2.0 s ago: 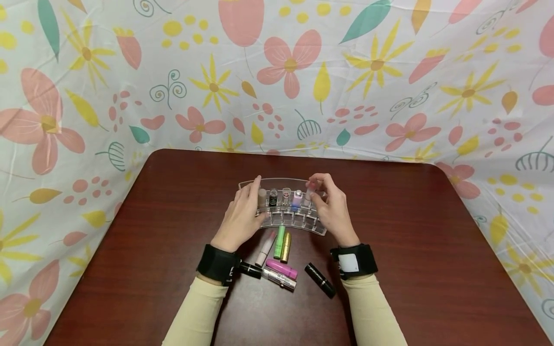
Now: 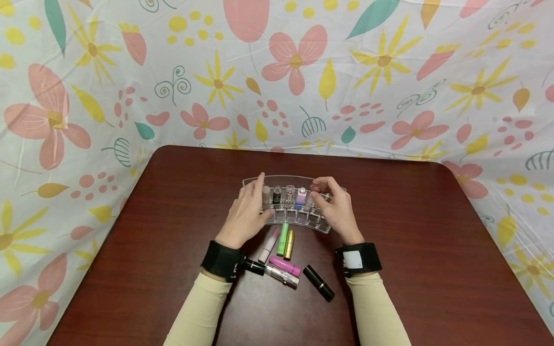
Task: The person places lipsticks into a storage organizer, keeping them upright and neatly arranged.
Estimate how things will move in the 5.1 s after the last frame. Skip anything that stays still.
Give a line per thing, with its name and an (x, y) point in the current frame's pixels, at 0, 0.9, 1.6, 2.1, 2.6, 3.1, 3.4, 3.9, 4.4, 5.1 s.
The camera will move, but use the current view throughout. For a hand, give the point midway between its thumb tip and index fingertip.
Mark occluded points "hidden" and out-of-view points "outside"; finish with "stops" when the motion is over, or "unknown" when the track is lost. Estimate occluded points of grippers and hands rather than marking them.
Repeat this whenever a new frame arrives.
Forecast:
gold lipstick: (288, 244) (288, 244) (288, 244) (288, 244) hidden hidden hidden hidden hidden (301, 235)
light green lipstick: (282, 239) (282, 239) (282, 239) (282, 239) (282, 239) (282, 239) hidden hidden hidden (289, 229)
left hand: (277, 192) (277, 191) (276, 187) (296, 192) (350, 259) (330, 252) (304, 242) (296, 245) stops
right hand: (320, 188) (320, 189) (320, 191) (328, 194) (309, 217) (310, 216) (308, 220) (301, 230) (306, 240) (305, 243)

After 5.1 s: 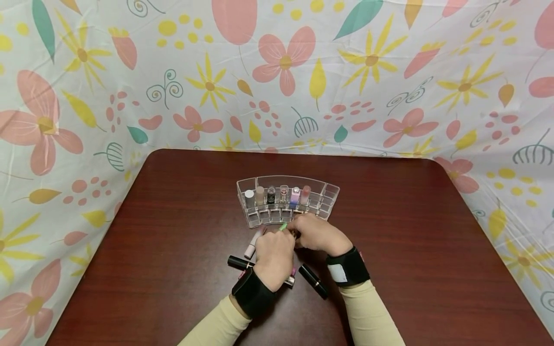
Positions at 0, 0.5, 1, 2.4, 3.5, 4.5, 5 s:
gold lipstick: (295, 235) (294, 231) (295, 210) (303, 204) (301, 202) (304, 203) (294, 203)
light green lipstick: (283, 228) hidden hidden (279, 238) stops
left hand: (293, 245) (293, 240) (300, 212) (300, 207) (299, 206) (311, 209) (306, 202)
right hand: (300, 241) (302, 236) (308, 215) (319, 207) (321, 206) (327, 188) (300, 198)

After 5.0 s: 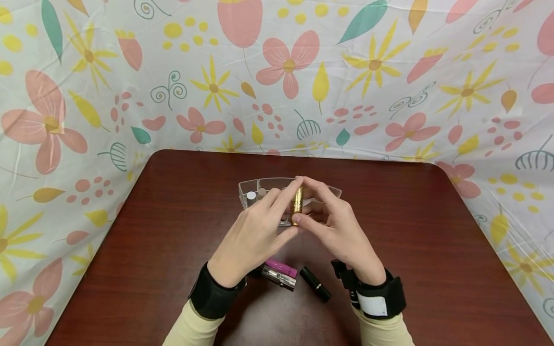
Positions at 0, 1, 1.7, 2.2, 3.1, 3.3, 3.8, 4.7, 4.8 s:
gold lipstick: (297, 205) (307, 192) (322, 190) (318, 196) (317, 200) (317, 200) (317, 199) hidden hidden
left hand: (309, 204) (291, 197) (278, 199) (279, 200) unknown
right hand: (303, 200) (313, 191) (330, 187) (324, 197) (324, 201) (324, 201) (323, 200) (304, 209) (301, 213)

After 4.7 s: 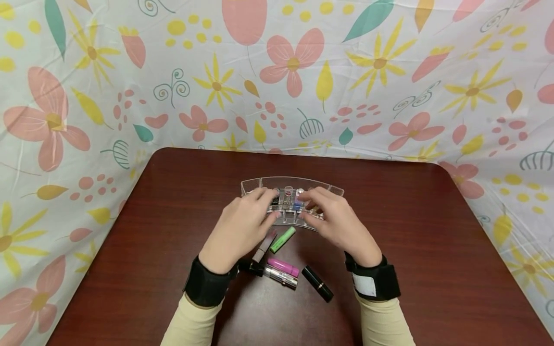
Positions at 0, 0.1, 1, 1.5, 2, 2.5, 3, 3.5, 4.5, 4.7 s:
light green lipstick: (283, 239) (283, 239) (283, 239) (294, 232) (294, 227) (293, 222) (292, 216) (309, 206) stops
left hand: (286, 203) (288, 209) (293, 241) (292, 243) (295, 245) (293, 245) (302, 218) (306, 207) (298, 205) (296, 204)
right hand: (307, 209) (304, 213) (297, 234) (298, 238) (296, 239) (299, 240) (307, 219) (323, 210) (333, 211) (334, 210)

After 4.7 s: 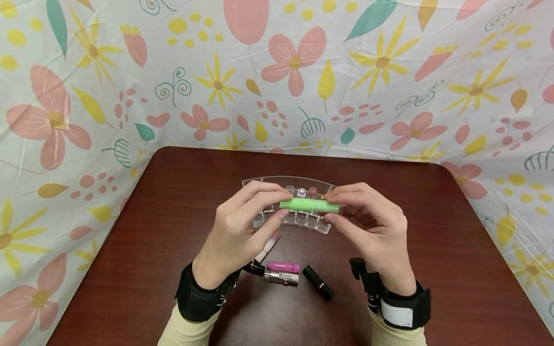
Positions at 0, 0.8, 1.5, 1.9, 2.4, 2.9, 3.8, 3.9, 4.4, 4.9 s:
light green lipstick: (309, 206) (308, 203) (320, 207) (312, 208) (302, 207) (299, 208) (325, 194) (329, 194) (338, 194) (340, 193)
left hand: (298, 204) (298, 203) (319, 215) (323, 214) (317, 208) (318, 208) (296, 198) stops
right hand: (335, 210) (334, 207) (347, 192) (325, 194) (310, 199) (305, 196) (332, 187) (337, 187) (346, 189) (348, 188)

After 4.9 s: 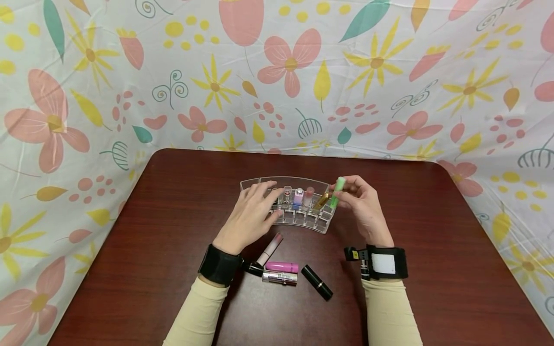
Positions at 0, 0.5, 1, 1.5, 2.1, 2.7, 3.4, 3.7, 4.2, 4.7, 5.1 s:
light green lipstick: (337, 192) (329, 196) (331, 196) (331, 197) (329, 199) (329, 203) (329, 205) (330, 204) stops
right hand: (345, 187) (337, 190) (338, 190) (338, 196) (336, 199) (337, 204) (338, 207) stops

